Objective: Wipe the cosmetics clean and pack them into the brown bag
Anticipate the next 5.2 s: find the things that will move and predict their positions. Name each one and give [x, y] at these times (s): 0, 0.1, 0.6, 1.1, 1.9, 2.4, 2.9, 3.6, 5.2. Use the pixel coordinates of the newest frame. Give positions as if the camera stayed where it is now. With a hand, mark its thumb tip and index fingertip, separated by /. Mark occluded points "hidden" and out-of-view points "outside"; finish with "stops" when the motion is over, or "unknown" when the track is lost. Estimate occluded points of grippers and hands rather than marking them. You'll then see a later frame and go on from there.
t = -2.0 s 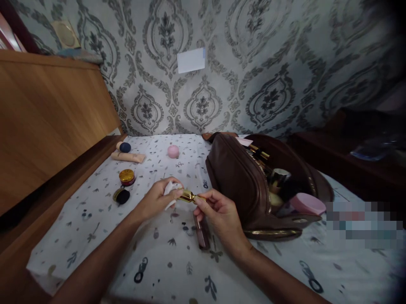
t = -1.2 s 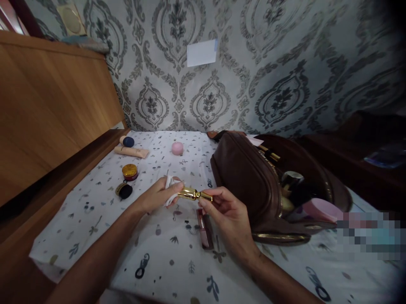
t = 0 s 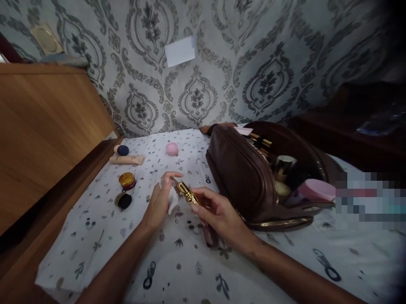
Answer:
gold lipstick tube: [189, 196] [189, 198] [192, 206] [193, 194] [192, 192] [191, 192] [190, 191] [191, 191] [185, 192]
white wipe: [172, 199] [173, 196] [175, 197] [169, 198] [168, 199] [169, 199] [169, 199] [168, 199] [184, 197]
left hand: [168, 175]/[181, 177] [173, 179]/[183, 175] [179, 182]/[179, 195] [175, 178]/[178, 175] [179, 179]/[178, 185] [180, 178]/[179, 182] [180, 178]/[179, 182] [179, 178]/[177, 183] [190, 188]/[199, 186]
right hand: [190, 205]/[186, 196] [190, 207]/[187, 198] [192, 211]/[184, 203] [194, 200]/[191, 193] [195, 204]/[196, 190] [201, 191]/[196, 186] [196, 193]/[194, 196] [195, 196]/[196, 199] [191, 202]/[193, 215]

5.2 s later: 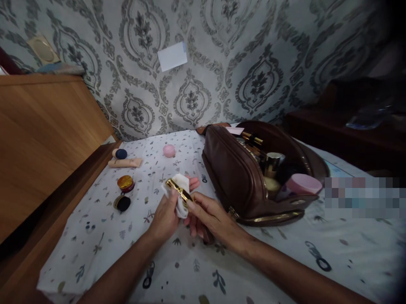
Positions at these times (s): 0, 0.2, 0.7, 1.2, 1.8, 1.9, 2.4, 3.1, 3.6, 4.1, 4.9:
gold lipstick tube: [180, 192] [183, 190] [193, 197] [260, 224] [287, 140] [273, 148] [254, 156] hidden hidden hidden [304, 152]
white wipe: [180, 197] [183, 204] [187, 216] [217, 210] [263, 201] [259, 201] [273, 194] [263, 200] [266, 198] [262, 200] [271, 201]
left hand: [184, 187]/[193, 186] [188, 192]/[198, 190] [191, 196]/[191, 208] unknown
right hand: [185, 201]/[189, 213] [182, 206]/[192, 218] [190, 200]/[187, 187] [264, 221]/[254, 210] [291, 141]/[285, 142] [276, 150]/[274, 153] [261, 157]/[256, 163] [271, 169]/[268, 171] [277, 179]/[273, 174] [259, 167]/[247, 169] [351, 161]/[324, 174]

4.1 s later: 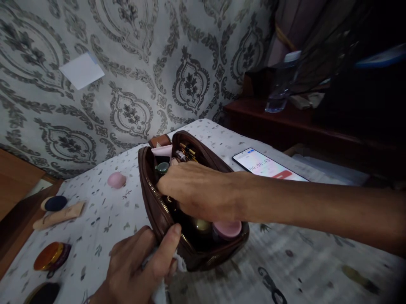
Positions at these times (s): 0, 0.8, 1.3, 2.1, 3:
white wipe: [178, 265] [167, 293] [89, 289] outside [110, 274]
dark red lip gloss tube: [149, 301] [149, 301] [149, 301] outside [125, 286]
left hand: [159, 251]/[178, 232] [166, 254]/[181, 231] [90, 252]/[109, 232] [111, 284]/outside [108, 248]/[117, 246]
right hand: [181, 199]/[170, 205] [230, 213]/[215, 230] unknown

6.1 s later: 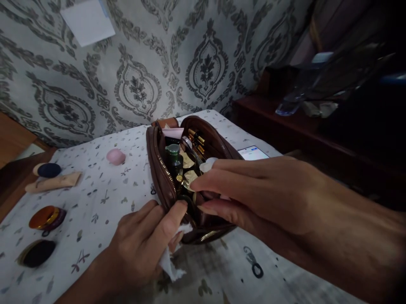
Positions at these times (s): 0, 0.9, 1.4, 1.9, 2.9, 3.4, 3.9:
white wipe: [172, 257] [164, 256] [142, 271] [134, 269] [24, 189] [28, 189] [33, 189]
peach bottle with navy cap: [46, 170] [46, 170] [46, 170] [46, 170] [46, 170] [52, 172] [61, 175]
left hand: [173, 227]/[185, 203] [165, 239]/[178, 203] [142, 264]/[151, 230] [133, 266]/[143, 237] [22, 183]/[22, 178] unknown

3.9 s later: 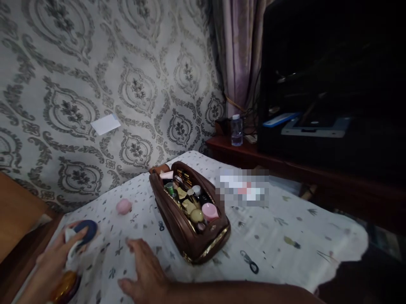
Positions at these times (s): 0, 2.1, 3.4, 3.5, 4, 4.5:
white wipe: [70, 243] [104, 295] [105, 297] outside outside outside
peach bottle with navy cap: [82, 231] [117, 265] [134, 275] [130, 279] [122, 278] [131, 279]
left hand: [94, 235]/[90, 228] [118, 261]/[118, 252] [104, 266]/[124, 260] [105, 265]/[123, 263] [95, 268]/[116, 260] [107, 270]/[124, 265]
right hand: [118, 292]/[122, 249] [117, 292]/[120, 259] [124, 294]/[120, 271] [117, 300]/[118, 276] [115, 275]/[119, 277] [116, 275]/[120, 283]

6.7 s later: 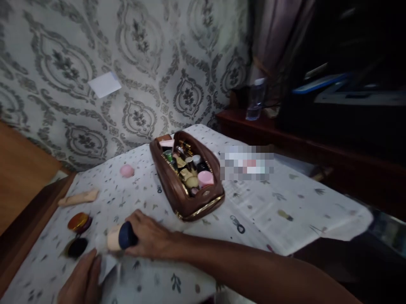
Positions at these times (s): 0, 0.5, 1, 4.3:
white wipe: hidden [127, 254] [113, 239] [111, 228]
peach bottle with navy cap: [121, 237] [133, 228] [123, 232] [126, 217]
right hand: [123, 255]/[126, 227] [132, 238]/[128, 227] [127, 242]/[122, 226] [122, 229]/[127, 207]

